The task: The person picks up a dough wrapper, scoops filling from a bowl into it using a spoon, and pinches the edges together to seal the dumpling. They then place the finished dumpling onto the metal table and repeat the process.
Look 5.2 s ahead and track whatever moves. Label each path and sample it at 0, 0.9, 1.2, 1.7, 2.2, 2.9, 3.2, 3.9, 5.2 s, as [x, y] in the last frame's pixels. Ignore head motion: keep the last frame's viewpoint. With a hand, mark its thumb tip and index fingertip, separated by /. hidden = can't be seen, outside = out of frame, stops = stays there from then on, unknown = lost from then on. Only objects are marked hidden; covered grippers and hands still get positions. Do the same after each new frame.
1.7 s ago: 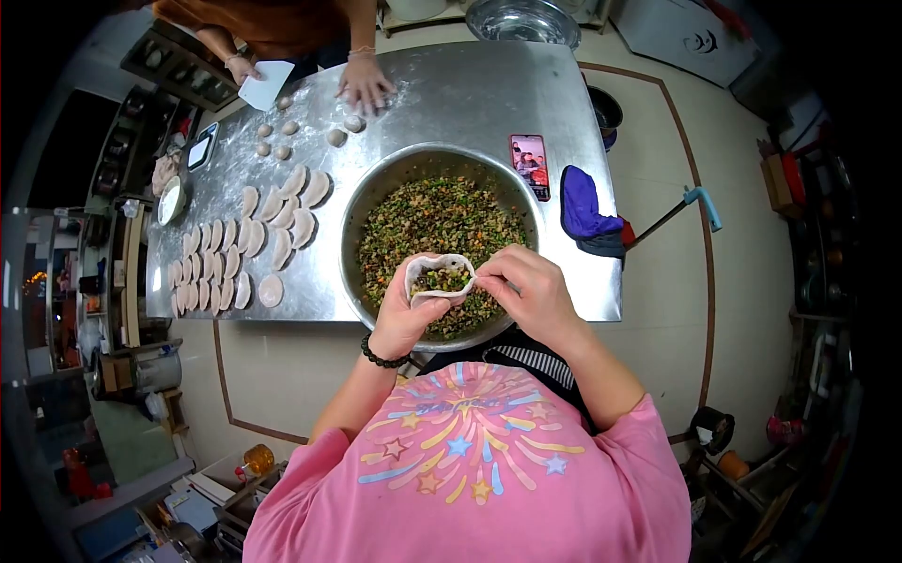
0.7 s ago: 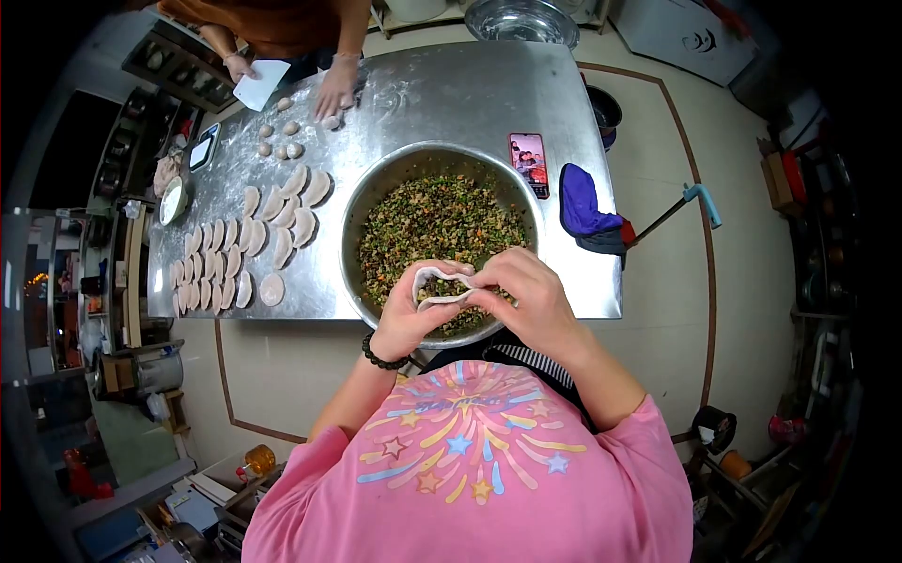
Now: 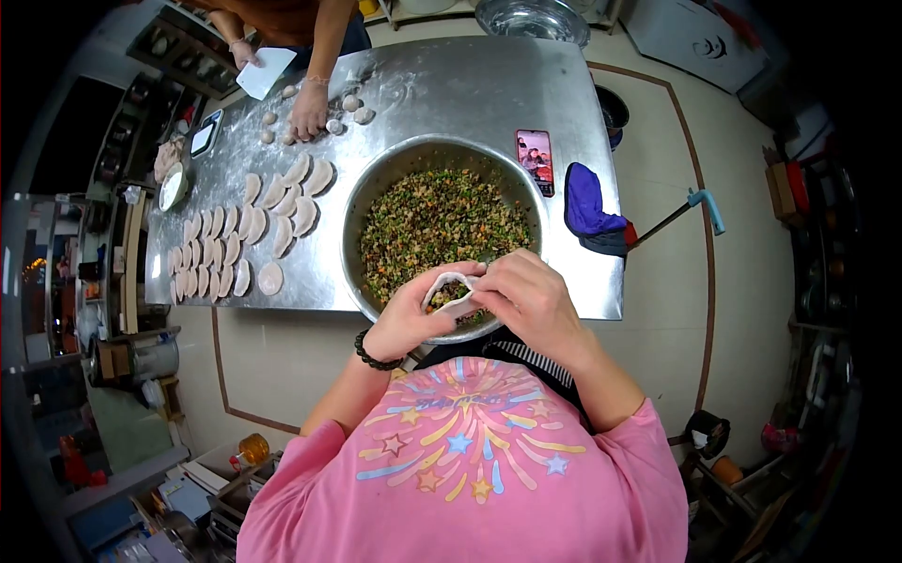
filled dough dumpling: [451, 294] [462, 297] [448, 278] [458, 272] [460, 277] [464, 284] [466, 287] [476, 310] [475, 293]
left hand: [461, 307]/[471, 271] [457, 290]/[475, 272] [470, 325]/[480, 243] [469, 303]/[479, 257] [473, 306]/[482, 259] [478, 309]/[484, 272] [480, 311]/[485, 272] [474, 296]/[489, 296] [464, 275]/[486, 282]
right hand: [482, 300]/[486, 285] [483, 296]/[488, 286] [486, 292]/[492, 272] [485, 282]/[493, 266] [483, 286]/[488, 269] [478, 294]/[482, 280] [478, 301]/[484, 292] [488, 255]/[494, 272] [491, 288]/[498, 309]

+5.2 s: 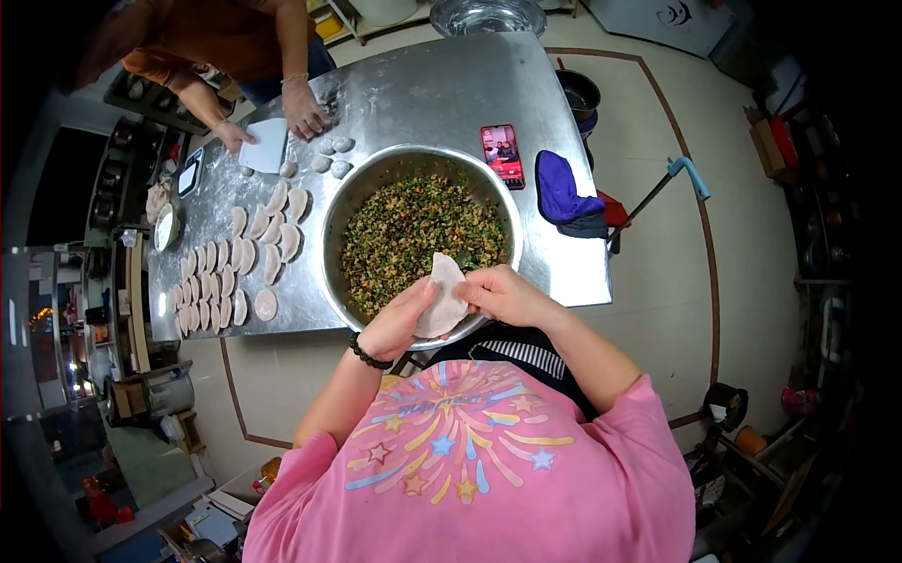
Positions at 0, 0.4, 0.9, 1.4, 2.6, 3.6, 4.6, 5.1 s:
filled dough dumpling: [443, 296] [443, 294] [440, 284] [433, 270] [412, 246] [454, 270] [300, 289] [296, 282]
left hand: [428, 279]/[454, 284] [428, 275]/[457, 284] [424, 271]/[454, 273] [410, 261]/[439, 251] [374, 244]/[414, 224] [428, 254]/[452, 245] [304, 286]/[306, 285] [265, 301]/[257, 298]
right hand: [456, 289]/[469, 308] [457, 291]/[466, 308] [454, 295]/[464, 309] [448, 287]/[457, 301] [438, 281]/[451, 282] [474, 262]/[489, 263] [408, 252]/[406, 277] [410, 273]/[413, 293]

